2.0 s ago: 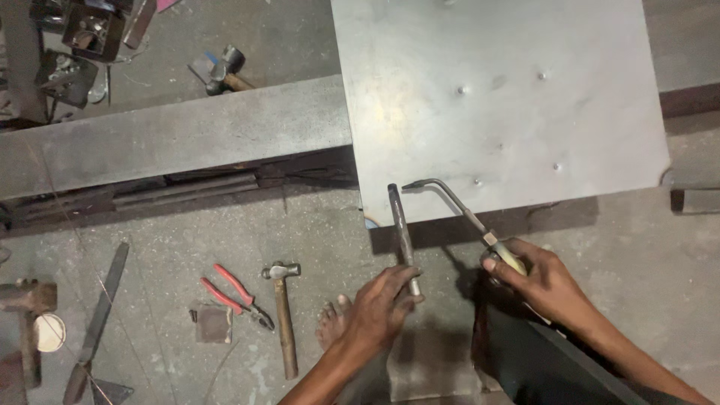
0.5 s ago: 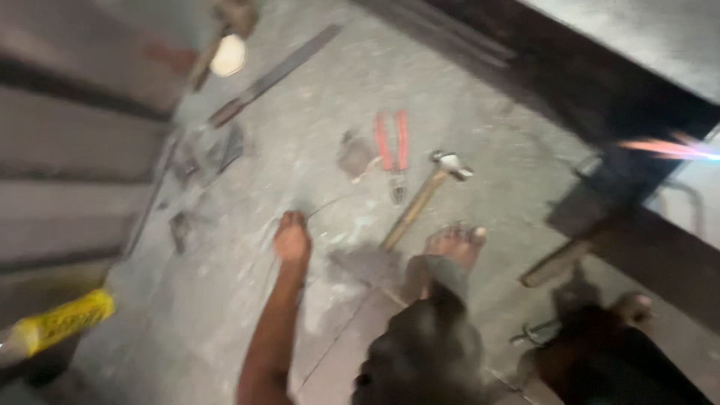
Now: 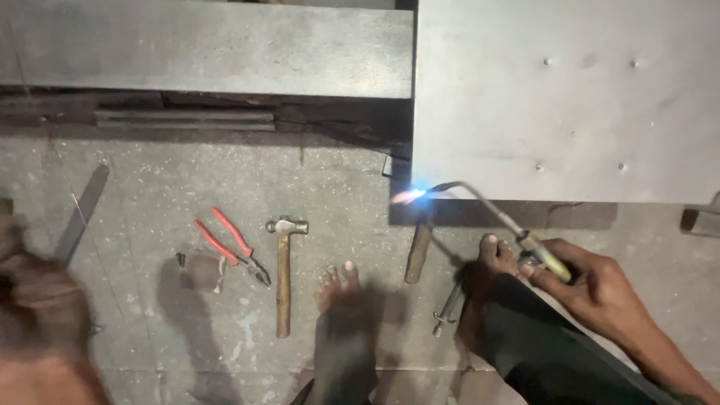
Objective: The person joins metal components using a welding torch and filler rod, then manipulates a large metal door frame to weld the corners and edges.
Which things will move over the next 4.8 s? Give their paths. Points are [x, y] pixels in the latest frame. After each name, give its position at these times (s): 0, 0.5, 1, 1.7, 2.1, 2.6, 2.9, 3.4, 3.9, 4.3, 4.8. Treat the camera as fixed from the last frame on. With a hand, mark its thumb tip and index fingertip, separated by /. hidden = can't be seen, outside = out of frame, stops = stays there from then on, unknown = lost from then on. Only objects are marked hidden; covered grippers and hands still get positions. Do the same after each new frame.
thin filler rod: [202, 308] [231, 259] [242, 264] [318, 284] stops
left hand: [354, 333]/[354, 280] [222, 265]/[236, 248] [238, 264]/[244, 253] [321, 280]/[330, 267] [327, 278]/[331, 268] [329, 280]/[332, 270] [328, 278]/[331, 267] [328, 277]/[331, 267] [328, 281]/[329, 270] [330, 280]/[333, 268] [331, 279]/[335, 267]
right hand: [526, 269]/[535, 257] [520, 273]/[521, 253] [536, 261]/[544, 241] [531, 277]/[533, 255] [530, 275]/[534, 255] [535, 277]/[537, 256] [532, 276]/[536, 259] stops

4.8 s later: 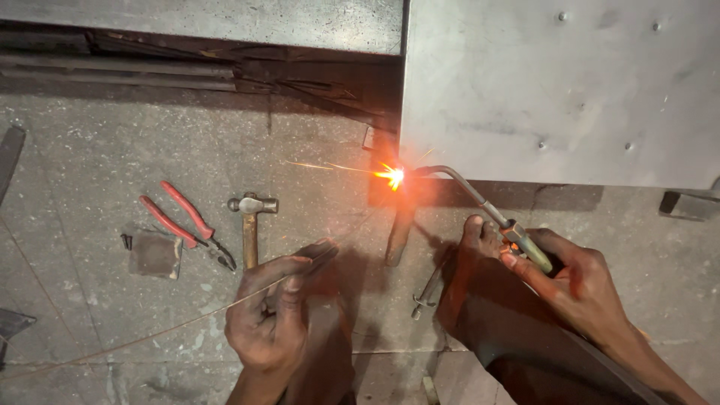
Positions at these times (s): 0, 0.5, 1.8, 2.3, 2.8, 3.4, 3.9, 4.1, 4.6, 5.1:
gas welding torch: [506, 225] [505, 225] [506, 225] [505, 226] [504, 225] [512, 225] [508, 224] [506, 226] [506, 226] [522, 227]

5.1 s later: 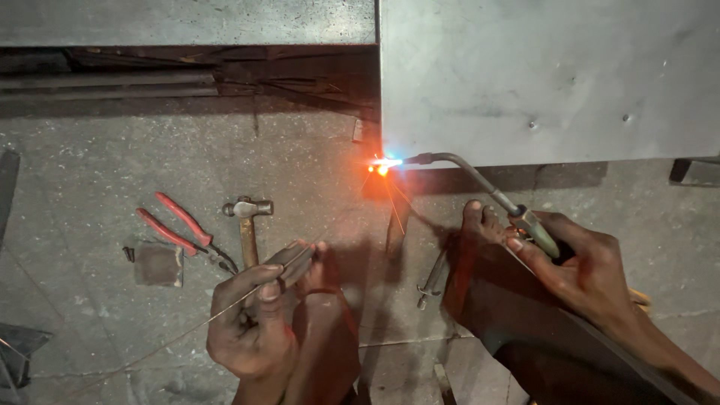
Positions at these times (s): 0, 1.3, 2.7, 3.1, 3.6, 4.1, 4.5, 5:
gas welding torch: [516, 213] [495, 212] [491, 211] [494, 210] [493, 212] [486, 210] [495, 211] [486, 209]
thin filler rod: [258, 288] [266, 282] [269, 283] [250, 284] [228, 279] [230, 276] stops
left hand: [272, 282]/[274, 267] [281, 278]/[282, 265] [288, 275]/[291, 264] [261, 277]/[258, 262] [236, 271]/[236, 259] [240, 267]/[239, 255] [246, 268]/[245, 252] [244, 265]/[244, 251]
right hand: [516, 247]/[518, 221] [501, 244]/[501, 219] [501, 247]/[502, 221] [503, 245]/[505, 221] [502, 246]/[500, 216] [495, 246]/[498, 221] [500, 242]/[503, 213] [493, 245]/[498, 222]

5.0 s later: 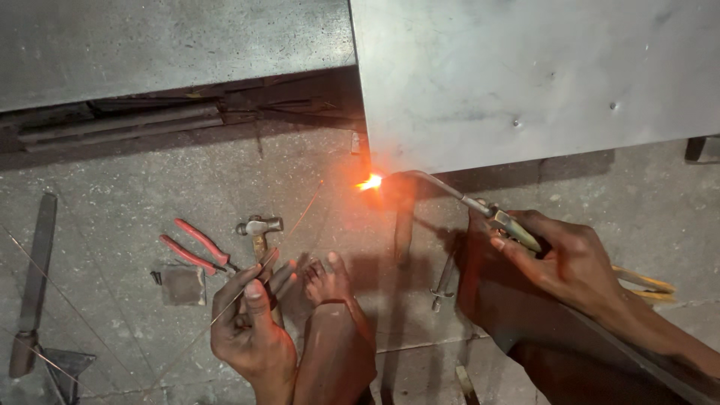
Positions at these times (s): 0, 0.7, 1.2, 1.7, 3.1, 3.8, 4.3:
gas welding torch: [491, 211] [487, 212] [494, 211] [489, 213] outside [642, 172] [538, 192]
left hand: [253, 282]/[254, 269] [255, 281]/[257, 267] [257, 281]/[258, 267] [258, 281]/[260, 268] [257, 272]/[261, 260] [243, 301]/[248, 288] [324, 334]/[327, 325]
right hand: [499, 248]/[504, 223] [500, 249]/[501, 224] [500, 245]/[503, 213] [500, 246]/[504, 223] outside [634, 198]/[648, 174] [543, 228]/[554, 207]

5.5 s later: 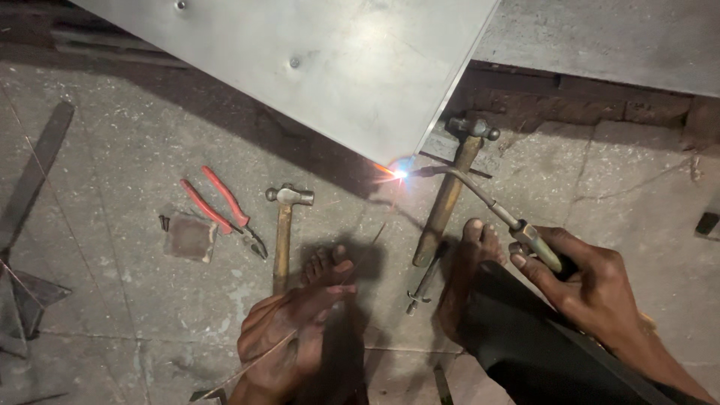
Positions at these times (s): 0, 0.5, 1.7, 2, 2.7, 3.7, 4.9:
thin filler rod: [283, 341] [284, 341] [288, 339] [288, 337] [291, 330] [281, 321] [276, 306]
left hand: [329, 308]/[334, 290] [329, 301]/[337, 287] [328, 295]/[345, 285] [334, 292]/[349, 287] [340, 284]/[345, 278] [310, 297]/[317, 282] [290, 290]/[293, 276]

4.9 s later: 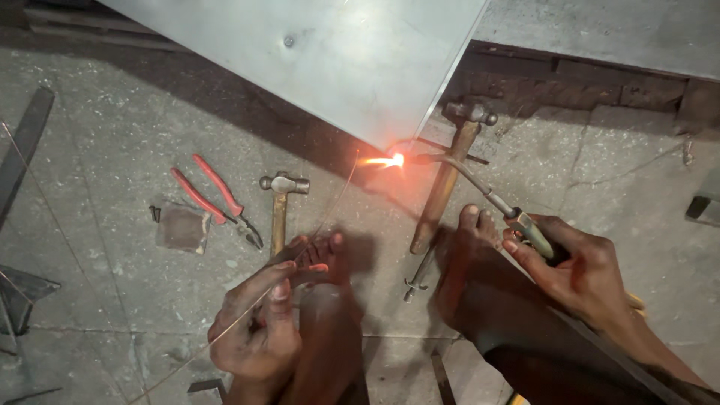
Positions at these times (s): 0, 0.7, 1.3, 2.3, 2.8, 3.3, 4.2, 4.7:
thin filler rod: [266, 294] [265, 294] [258, 294] [255, 296] [246, 287] [242, 290] [141, 285] [104, 284]
left hand: [280, 277]/[283, 263] [281, 278]/[283, 264] [279, 279]/[279, 267] [277, 280]/[272, 265] [262, 279]/[260, 262] [254, 280]/[254, 262] [209, 249]/[211, 244] [145, 192]/[131, 189]
right hand: [512, 247]/[517, 221] [514, 245]/[520, 218] [512, 247]/[523, 220] [509, 244]/[515, 215] [513, 244]/[519, 218] [514, 248]/[523, 221] [474, 213]/[485, 193] unknown

